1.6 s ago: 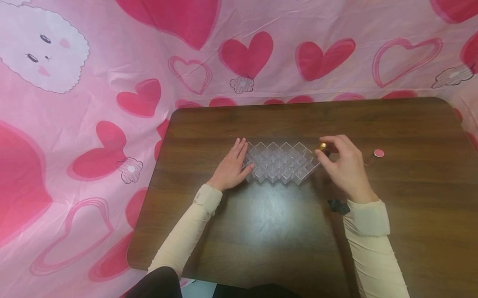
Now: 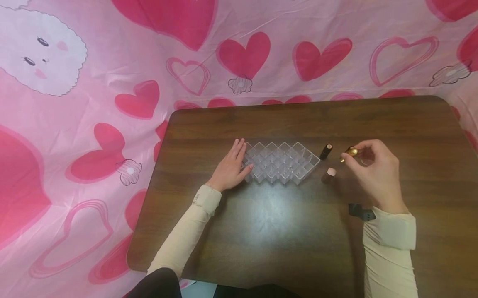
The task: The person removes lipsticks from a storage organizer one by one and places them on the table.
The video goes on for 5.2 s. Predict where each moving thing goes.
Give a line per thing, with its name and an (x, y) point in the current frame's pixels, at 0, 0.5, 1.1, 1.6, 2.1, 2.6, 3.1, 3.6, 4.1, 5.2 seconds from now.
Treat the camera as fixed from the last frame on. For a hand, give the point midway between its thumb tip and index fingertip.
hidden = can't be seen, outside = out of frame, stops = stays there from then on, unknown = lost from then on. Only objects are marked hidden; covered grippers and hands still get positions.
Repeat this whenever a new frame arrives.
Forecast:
gold lipstick tube: (350, 155) (358, 157) (364, 160) (365, 163) (362, 167) (357, 171) (355, 174) (354, 176) stops
right hand: (354, 153) (361, 156) (366, 159) (366, 162) (363, 167) (360, 170) (358, 173) (357, 176) (356, 178) (366, 171)

